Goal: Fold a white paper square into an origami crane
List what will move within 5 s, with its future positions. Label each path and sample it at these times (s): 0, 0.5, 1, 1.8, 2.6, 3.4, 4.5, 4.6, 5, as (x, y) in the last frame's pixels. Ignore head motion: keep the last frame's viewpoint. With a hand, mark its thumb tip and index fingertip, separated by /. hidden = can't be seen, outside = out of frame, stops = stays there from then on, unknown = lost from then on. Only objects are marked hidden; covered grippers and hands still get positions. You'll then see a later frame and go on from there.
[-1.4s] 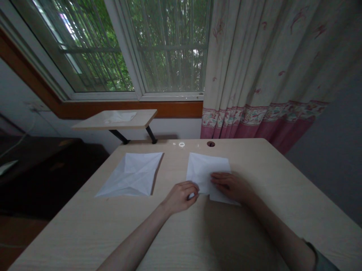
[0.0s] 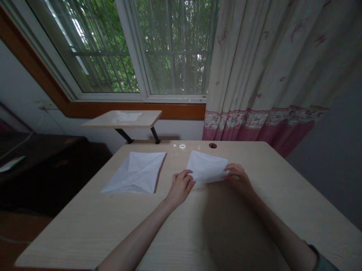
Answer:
left hand: (194, 181)/(193, 183) (199, 187)/(196, 189) (196, 185)/(199, 177) (198, 191)/(202, 182) (205, 198)/(207, 191) (203, 197)/(209, 187) (203, 196)/(208, 185) stops
right hand: (223, 176)/(226, 179) (224, 170)/(226, 175) (223, 175)/(219, 169) (213, 183)/(210, 179) (216, 180)/(212, 167) (215, 180)/(214, 166) (218, 178)/(221, 181) stops

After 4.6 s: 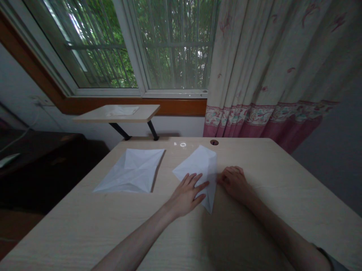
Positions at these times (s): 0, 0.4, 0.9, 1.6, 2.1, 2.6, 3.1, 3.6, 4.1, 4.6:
left hand: (204, 196)/(209, 184) (204, 195)/(209, 183) (204, 195)/(209, 183) (204, 195)/(209, 183) (204, 195)/(208, 183) (204, 195)/(208, 183) (205, 195)/(208, 183) (204, 195)/(208, 183) (197, 189)/(207, 183) (198, 188)/(206, 184)
right hand: (220, 177)/(223, 181) (219, 177)/(221, 180) (218, 179)/(220, 183) (217, 186)/(220, 188) (217, 191)/(219, 193) (215, 196)/(218, 199) (215, 206)/(217, 207) (215, 211)/(218, 209) (214, 187)/(211, 192) (220, 180)/(212, 173)

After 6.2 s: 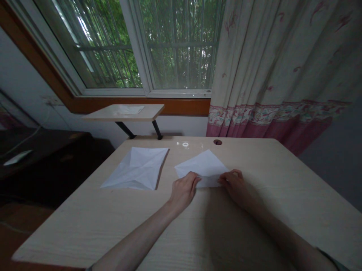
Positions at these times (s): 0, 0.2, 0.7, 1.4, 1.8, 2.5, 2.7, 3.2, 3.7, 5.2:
left hand: (199, 179)/(198, 181) (197, 177)/(196, 179) (195, 176)/(192, 173) (209, 194)/(213, 186) (203, 188)/(210, 183) (201, 186)/(206, 182) (202, 186)/(205, 182) (200, 185)/(204, 180) (200, 184)/(204, 179) (198, 180)/(201, 175)
right hand: (221, 178)/(219, 182) (219, 179)/(217, 184) (216, 182)/(216, 186) (217, 182)/(215, 185) (219, 179)/(217, 181) (218, 186)/(213, 180) (217, 188)/(211, 183) (216, 189)/(211, 188) (218, 187)/(209, 182) (213, 192)/(206, 183)

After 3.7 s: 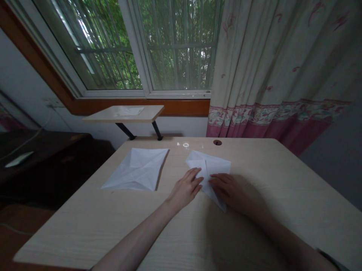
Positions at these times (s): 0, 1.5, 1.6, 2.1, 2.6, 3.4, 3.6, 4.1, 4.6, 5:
left hand: (200, 185)/(204, 180) (198, 181)/(201, 175) (198, 181)/(201, 175) (201, 187)/(203, 176) (205, 196)/(203, 174) (211, 213)/(203, 171) (211, 214)/(203, 171) (201, 186)/(200, 171) (198, 185)/(198, 169) (198, 185)/(204, 176)

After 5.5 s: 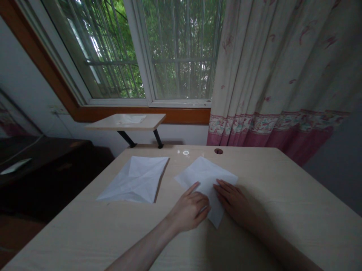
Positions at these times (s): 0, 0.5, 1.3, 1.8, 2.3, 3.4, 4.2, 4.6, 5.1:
left hand: (209, 208)/(211, 208) (208, 202)/(210, 199) (210, 209)/(204, 188) (206, 202)/(206, 198) (201, 195)/(203, 193) (200, 192)/(201, 192) (201, 196)/(206, 189) (203, 201)/(209, 194) (204, 206)/(212, 201)
right hand: (222, 195)/(214, 188) (223, 194)/(215, 188) (221, 197)/(213, 192) (218, 203)/(214, 195) (224, 193)/(225, 192) (224, 192)/(220, 193) (223, 191)/(217, 190) (225, 190)/(217, 187) (225, 191)/(215, 186)

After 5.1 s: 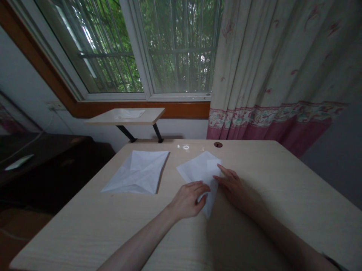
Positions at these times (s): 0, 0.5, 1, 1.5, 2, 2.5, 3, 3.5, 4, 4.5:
left hand: (204, 196)/(211, 191) (205, 194)/(208, 183) (208, 197)/(212, 186) stops
right hand: (224, 182)/(214, 178) (223, 183)/(213, 178) (223, 183)/(213, 178) (225, 182)/(215, 176) (224, 182)/(223, 184) (223, 182)/(223, 185) (222, 183)/(222, 187) (221, 191)/(218, 194) (219, 191)/(220, 194) (219, 192)/(223, 198)

